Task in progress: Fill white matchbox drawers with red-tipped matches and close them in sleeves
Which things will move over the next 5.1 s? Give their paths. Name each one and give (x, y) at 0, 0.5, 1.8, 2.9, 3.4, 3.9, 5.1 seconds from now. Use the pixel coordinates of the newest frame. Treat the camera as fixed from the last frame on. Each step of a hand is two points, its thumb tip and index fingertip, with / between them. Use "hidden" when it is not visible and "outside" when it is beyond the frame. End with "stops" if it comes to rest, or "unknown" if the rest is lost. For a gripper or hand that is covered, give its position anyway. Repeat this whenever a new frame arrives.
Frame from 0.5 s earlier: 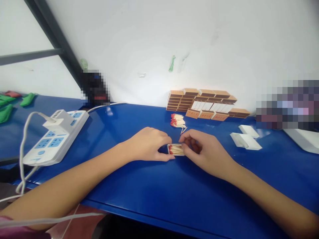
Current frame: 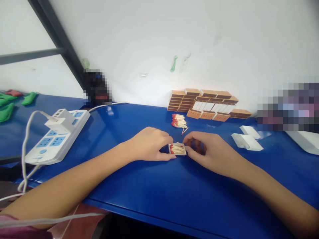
white matchbox drawer filled with matches: (177, 149) (178, 149) (182, 146) (178, 132) (176, 144) hidden hidden
orange-brown matchbox sleeve: (241, 112) (241, 112) (242, 111) (194, 127) (182, 139) (188, 139) (204, 130)
left hand: (174, 156)/(170, 147) (175, 156)/(169, 148) (180, 154)/(174, 145) (176, 140)/(173, 129) (185, 157)/(179, 129) (190, 160)/(185, 125) (192, 132)/(192, 125)
right hand: (188, 149)/(185, 148) (187, 142)/(179, 139) (247, 110)/(251, 118) (198, 126)/(200, 134) (188, 137)/(175, 135) (192, 141)/(179, 139) (194, 138)/(190, 133)

